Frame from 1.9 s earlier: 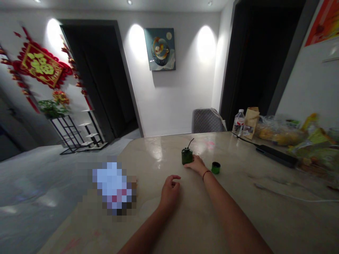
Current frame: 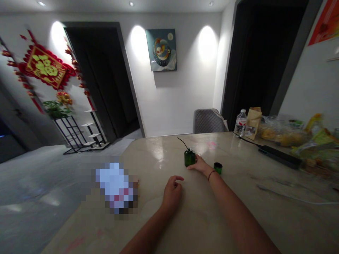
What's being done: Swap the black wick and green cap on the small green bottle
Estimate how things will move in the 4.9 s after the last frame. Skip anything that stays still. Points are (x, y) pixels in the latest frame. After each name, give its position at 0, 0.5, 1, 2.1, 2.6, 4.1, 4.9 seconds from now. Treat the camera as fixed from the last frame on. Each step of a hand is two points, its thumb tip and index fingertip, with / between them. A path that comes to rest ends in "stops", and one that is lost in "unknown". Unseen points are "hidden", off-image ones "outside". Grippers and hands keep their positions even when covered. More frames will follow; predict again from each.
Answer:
left hand: (178, 186)/(183, 181) (178, 186)/(183, 181) (179, 185)/(183, 181) (179, 185)/(183, 181) (179, 185)/(183, 181) (176, 185)/(180, 168) (180, 178)/(178, 191)
right hand: (189, 168)/(190, 158) (191, 168)/(191, 158) (190, 169)/(191, 159) (189, 170)/(191, 160) (187, 168)/(192, 160) (206, 175)/(191, 167) (185, 148)/(185, 147)

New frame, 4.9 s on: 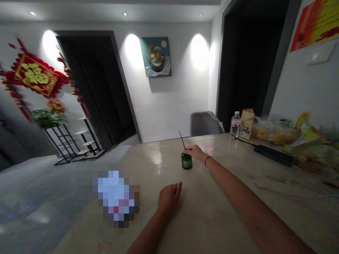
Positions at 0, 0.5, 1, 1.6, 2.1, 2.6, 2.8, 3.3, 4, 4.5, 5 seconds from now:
small dark green bottle: (186, 161) (186, 161) (186, 161) (186, 161) (186, 161) (186, 161) (186, 161) (186, 161) (185, 164) (179, 181) (180, 183)
shiny green bottle cap: (217, 170) (217, 170) (217, 170) (217, 170) (217, 170) (217, 170) (216, 170) (189, 146) (185, 152) (179, 168) (180, 168)
long thin black wick: (183, 143) (189, 133) (202, 146) (206, 171) (210, 171) stops
short white wick stick: hidden (186, 147) (200, 159) (209, 182) stops
right hand: (184, 152)/(184, 151) (186, 139)/(187, 140) (199, 147)/(200, 149) (203, 170)/(203, 166) (209, 165)/(209, 164) (212, 162)/(215, 165) (215, 171)/(213, 167) (188, 148)/(186, 145) (183, 166)/(186, 156) (181, 187)/(178, 173) (189, 167)/(184, 161)

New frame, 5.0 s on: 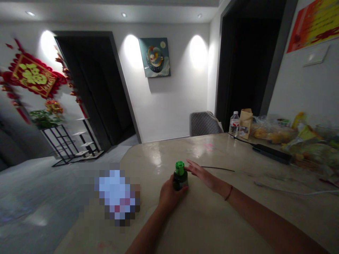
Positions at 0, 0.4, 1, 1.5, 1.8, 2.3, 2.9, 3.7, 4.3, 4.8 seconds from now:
small dark green bottle: (181, 181) (181, 181) (180, 181) (180, 181) (181, 181) (181, 180) (188, 172) (193, 165) stops
shiny green bottle cap: (180, 167) (180, 168) (180, 168) (179, 168) (180, 167) (180, 168) (187, 160) (192, 154) stops
long thin black wick: (213, 167) (213, 167) (207, 166) (211, 175) (202, 164) stops
left hand: (185, 188)/(179, 175) (185, 187)/(179, 175) (185, 187)/(179, 176) (185, 187)/(178, 176) (185, 186)/(179, 176) (185, 187)/(179, 175) (184, 186)/(174, 172) (188, 186)/(184, 202) (182, 175)/(180, 194) (185, 178)/(189, 204)
right hand: (189, 165)/(185, 160) (194, 162)/(188, 162) (209, 166)/(206, 164) (214, 174)/(213, 175) (198, 165)/(193, 163) (186, 167)/(185, 161) (186, 170)/(186, 161) (206, 173)/(218, 179) (209, 167)/(218, 185) (224, 159)/(230, 179)

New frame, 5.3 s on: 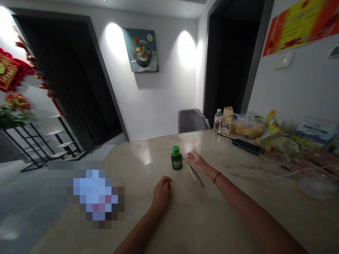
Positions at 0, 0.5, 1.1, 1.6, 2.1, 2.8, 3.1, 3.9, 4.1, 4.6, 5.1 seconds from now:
small dark green bottle: (177, 162) (176, 163) (178, 171) (179, 180) (177, 187) stops
shiny green bottle cap: (176, 151) (176, 152) (177, 159) (179, 167) (178, 173) (181, 174) (184, 174) stops
right hand: (184, 160)/(187, 155) (174, 158)/(176, 154) (177, 166)/(178, 160) (178, 175)/(179, 168) (177, 177)/(181, 177) (179, 172)/(184, 177) (179, 176)/(184, 173) (185, 177)/(179, 175) (182, 171)/(182, 164) (186, 173)/(187, 164) (185, 174)/(185, 165)

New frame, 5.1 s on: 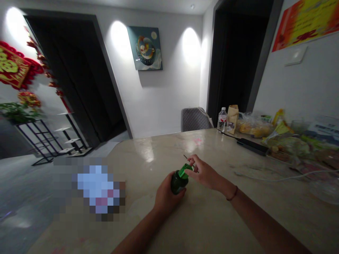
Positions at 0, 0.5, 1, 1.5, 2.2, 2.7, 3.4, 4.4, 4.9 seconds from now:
shiny green bottle cap: (185, 171) (184, 171) (184, 171) (186, 172) (186, 172) (187, 171) (187, 170) (203, 159) (206, 163)
right hand: (187, 172)/(187, 163) (186, 171)/(185, 166) (186, 172)/(184, 165) (186, 175)/(183, 164) (186, 171)/(185, 168) (188, 177)/(183, 165) (185, 173)/(185, 159) (203, 165)/(199, 154) (205, 168)/(206, 160)

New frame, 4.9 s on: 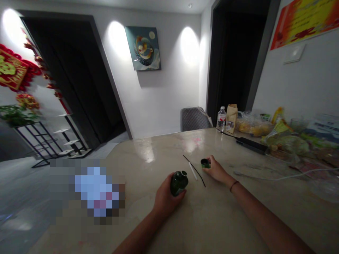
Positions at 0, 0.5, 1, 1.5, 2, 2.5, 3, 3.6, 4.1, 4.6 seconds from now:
short white wick stick: (193, 171) (193, 171) (192, 170) (191, 171) (195, 169) (191, 159) (188, 159) (178, 163) (178, 169) hidden
right hand: (205, 168)/(205, 160) (205, 163)/(209, 154) (194, 175)/(199, 174) (198, 176)/(199, 177) (197, 158)/(198, 160) (198, 150)/(196, 150) (196, 150)/(194, 150) (176, 155)/(175, 154) (176, 166)/(176, 167) (176, 168)/(176, 169)

